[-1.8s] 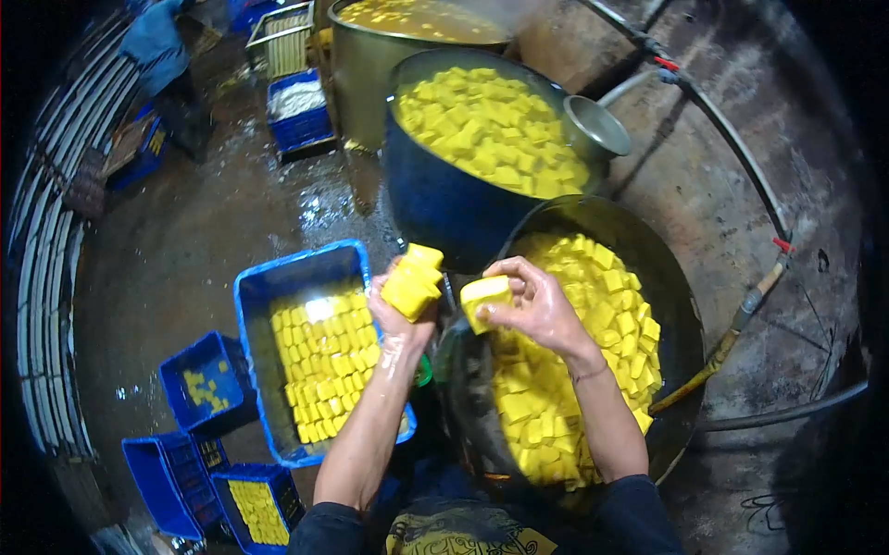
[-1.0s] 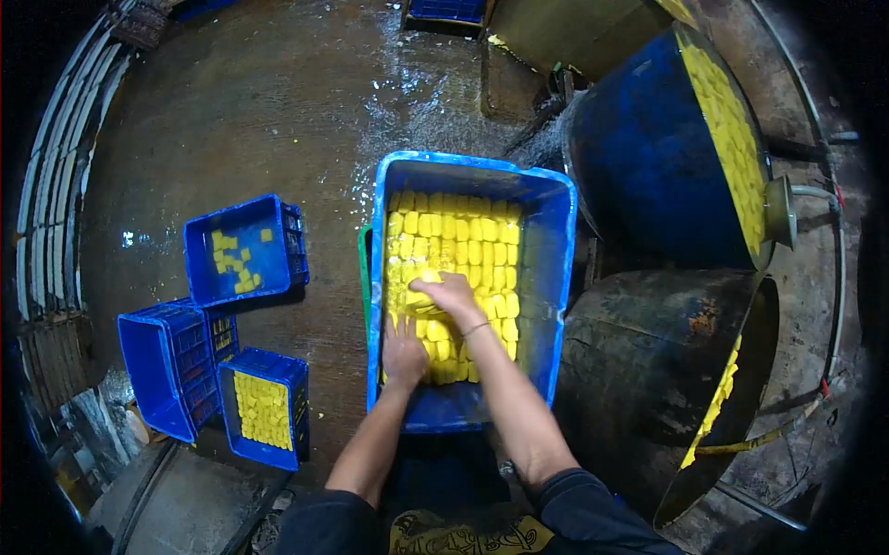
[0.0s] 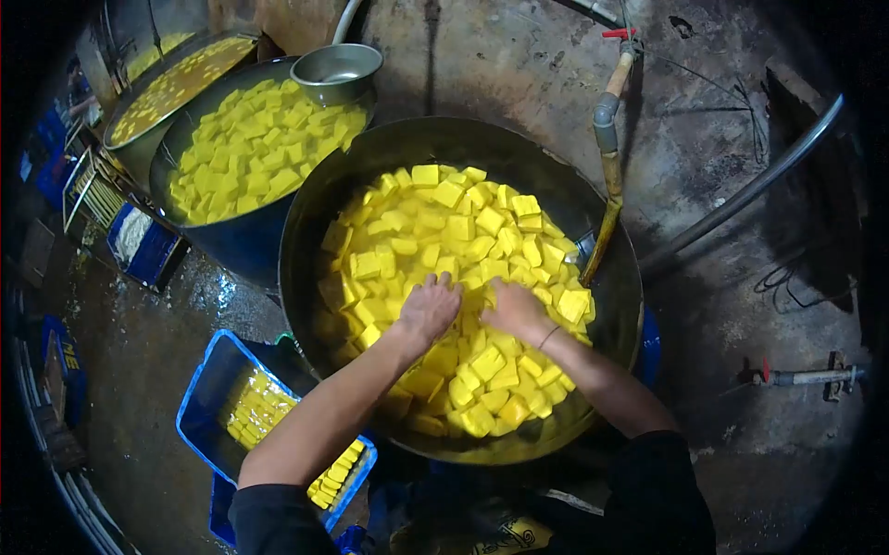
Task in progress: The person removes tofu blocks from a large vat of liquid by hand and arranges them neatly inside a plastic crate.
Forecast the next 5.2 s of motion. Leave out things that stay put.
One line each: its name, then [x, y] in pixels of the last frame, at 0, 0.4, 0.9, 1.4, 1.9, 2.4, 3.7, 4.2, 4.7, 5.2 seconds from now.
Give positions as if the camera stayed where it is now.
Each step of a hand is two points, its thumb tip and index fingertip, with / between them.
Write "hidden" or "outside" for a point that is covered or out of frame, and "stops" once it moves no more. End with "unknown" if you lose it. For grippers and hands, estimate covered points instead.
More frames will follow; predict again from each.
stack of yellow tofu blocks: hidden hidden hidden [415, 238] [438, 216] [295, 199] [285, 411] hidden hidden hidden
left hand: [445, 313]/[454, 290] [428, 292]/[430, 276] [409, 265]/[410, 256] [410, 219]/[420, 217] [412, 217]/[429, 205] [257, 208]/[275, 179] [271, 414]/[285, 415] [237, 312]/[227, 295] [394, 324]/[408, 306] [408, 252]/[413, 246]
right hand: [494, 308]/[500, 288] [491, 264]/[487, 252] [486, 212]/[480, 205] [462, 227]/[464, 213] [433, 209]/[438, 192] [378, 252]/[371, 247] [273, 426]/[283, 400] [326, 342]/[328, 320] [462, 295]/[450, 281] [436, 219]/[434, 214]

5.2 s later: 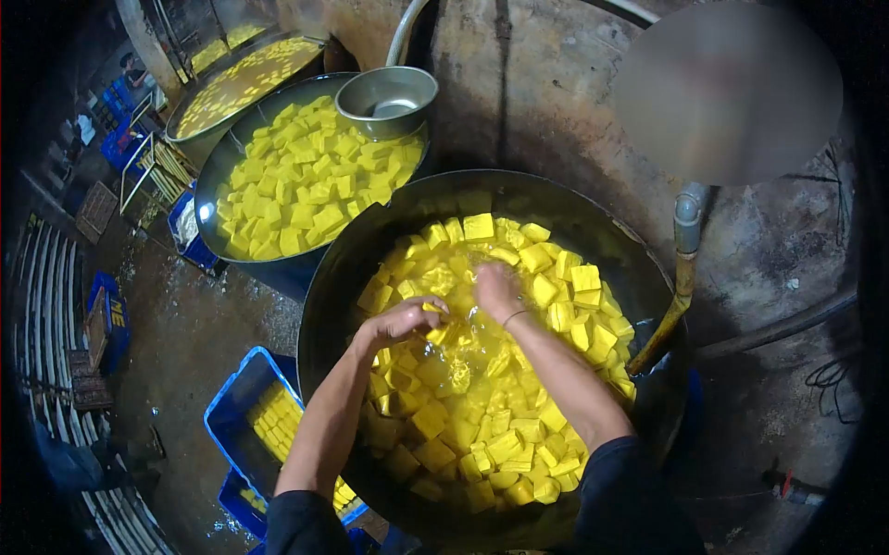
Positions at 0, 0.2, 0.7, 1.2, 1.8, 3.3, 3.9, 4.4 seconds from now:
stack of yellow tofu blocks: [433, 318] [450, 311] [477, 299] [313, 285] [250, 448] hidden hidden hidden
left hand: [441, 326]/[450, 317] [439, 288]/[456, 291] [449, 285]/[464, 279] [277, 289]/[294, 262] [250, 429]/[255, 418] [421, 391]/[421, 373] [455, 352]/[454, 346] [465, 307]/[469, 292]
right hand: [484, 283]/[483, 275] [498, 281]/[493, 266] [467, 298]/[477, 280] [421, 296]/[414, 283] [239, 474]/[225, 435] [494, 397]/[501, 380] [522, 296]/[520, 284] [496, 293]/[500, 276]

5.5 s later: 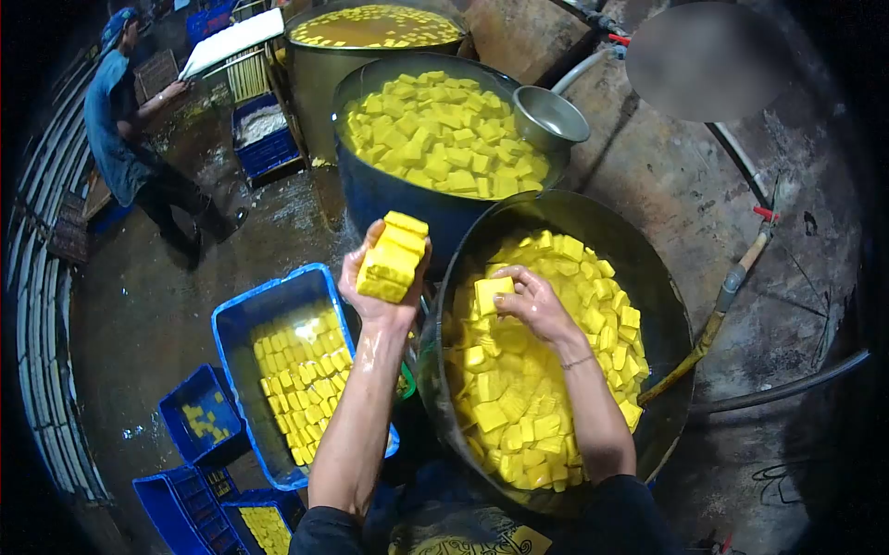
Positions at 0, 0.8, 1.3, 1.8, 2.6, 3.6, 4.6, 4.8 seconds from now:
stack of yellow tofu blocks: [393, 257] [292, 328] hidden hidden hidden hidden hidden hidden
yellow tofu block: [493, 296] [290, 322] hidden hidden hidden hidden hidden hidden
stack of yellow tofu blocks: hidden hidden hidden hidden hidden [531, 252] [283, 344] [285, 338]
yellow tofu block: hidden hidden hidden hidden hidden hidden [291, 348] [323, 316]
left hand: [361, 248]/[383, 224] [294, 348]/[294, 344] [310, 359]/[303, 347] [509, 386]/[513, 385] [515, 346]/[524, 337] [507, 240]/[522, 232] [277, 332]/[290, 327] [268, 329]/[281, 320]
right hand: [494, 304]/[493, 280] [284, 332]/[296, 326] [306, 341]/[315, 327] [541, 407]/[554, 398] [548, 327]/[548, 312] [521, 272]/[513, 269] [273, 353]/[283, 332] [313, 321]/[328, 307]

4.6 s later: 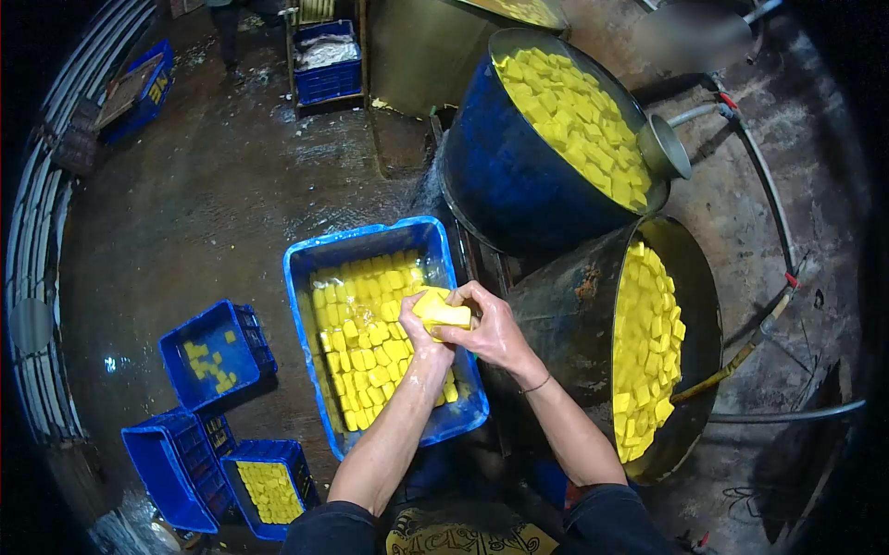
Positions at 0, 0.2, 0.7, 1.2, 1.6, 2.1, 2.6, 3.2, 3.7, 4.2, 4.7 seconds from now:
stack of yellow tofu blocks: [438, 311] [422, 300] [479, 304] [508, 314] [451, 331] [340, 295] hidden hidden hidden hidden hidden
yellow tofu block: [449, 316] [504, 287] hidden hidden hidden hidden hidden hidden hidden hidden hidden
yellow tofu block: hidden hidden hidden [642, 326] [450, 338] [339, 291] hidden hidden hidden hidden hidden
left hand: [414, 292]/[432, 289] [401, 287]/[417, 278] [459, 293]/[476, 275] [491, 303]/[507, 285] [432, 313]/[447, 303] [350, 327]/[342, 319] [355, 343]/[338, 327] [631, 353]/[636, 345] [627, 338]/[626, 338] [615, 331]/[616, 323] [658, 299]/[659, 304]
right hand: [444, 324]/[460, 300] [494, 291]/[508, 278] [634, 315]/[640, 306] [649, 335]/[643, 310] [447, 368]/[455, 317] [331, 290]/[341, 289] [364, 307]/[367, 296] [633, 397]/[635, 380] [662, 340]/[662, 329] [655, 331]/[654, 319] [668, 318]/[667, 313]

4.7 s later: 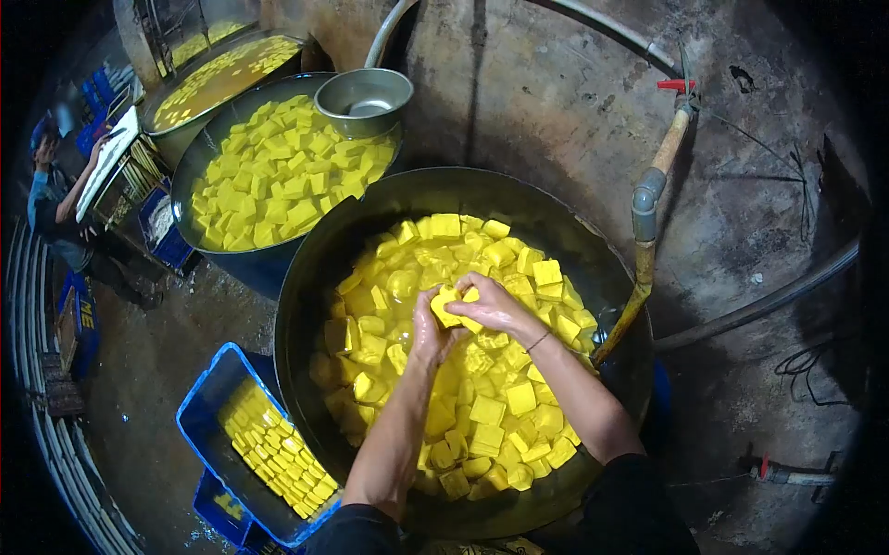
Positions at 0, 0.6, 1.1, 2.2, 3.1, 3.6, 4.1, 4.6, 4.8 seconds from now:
stack of yellow tofu blocks: [456, 307] [320, 281] [200, 386] [227, 394] hidden hidden hidden hidden hidden
left hand: [432, 287]/[452, 285] [286, 276]/[304, 257] [188, 367]/[199, 354] [238, 427]/[235, 425] [224, 354]/[211, 338] [439, 415]/[440, 409] [440, 321]/[442, 314] [439, 299]/[442, 288] [435, 283]/[448, 281]
right hand: [449, 308]/[458, 294] [379, 292]/[382, 278] [193, 427]/[188, 388] [219, 398]/[231, 393] [289, 425]/[287, 405] [493, 418]/[475, 404] [494, 316]/[485, 308] [478, 301]/[476, 286] [451, 300]/[457, 289]

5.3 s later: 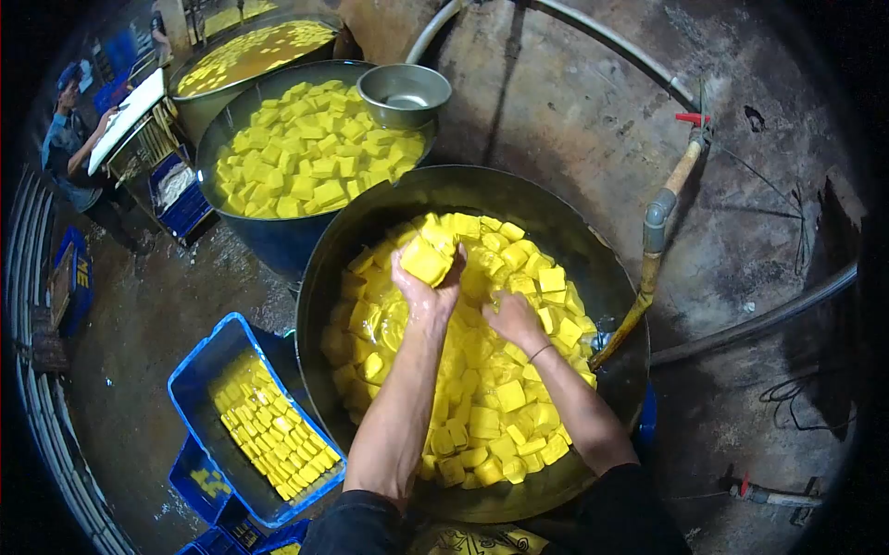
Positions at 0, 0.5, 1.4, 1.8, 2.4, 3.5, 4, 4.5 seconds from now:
stack of yellow tofu blocks: [429, 253] [236, 317] [202, 385] [224, 400] hidden hidden hidden hidden
yellow tofu block: hidden [369, 349] [199, 382] hidden hidden hidden hidden hidden
stack of yellow tofu blocks: hidden hidden hidden hidden hidden [478, 334] [491, 307] [395, 249]
left hand: [400, 247]/[423, 231] [213, 316]/[225, 291] [228, 414]/[219, 404] [232, 425]/[217, 414] [312, 341]/[307, 323] [477, 343]/[476, 328] [466, 289]/[483, 285] [359, 244]/[382, 218]
right hand: [483, 306]/[496, 292] [371, 369]/[371, 331] [193, 383]/[201, 385] [217, 408]/[229, 392] [392, 405]/[398, 380] [516, 334]/[516, 315] [490, 296]/[496, 284] [448, 301]/[453, 299]

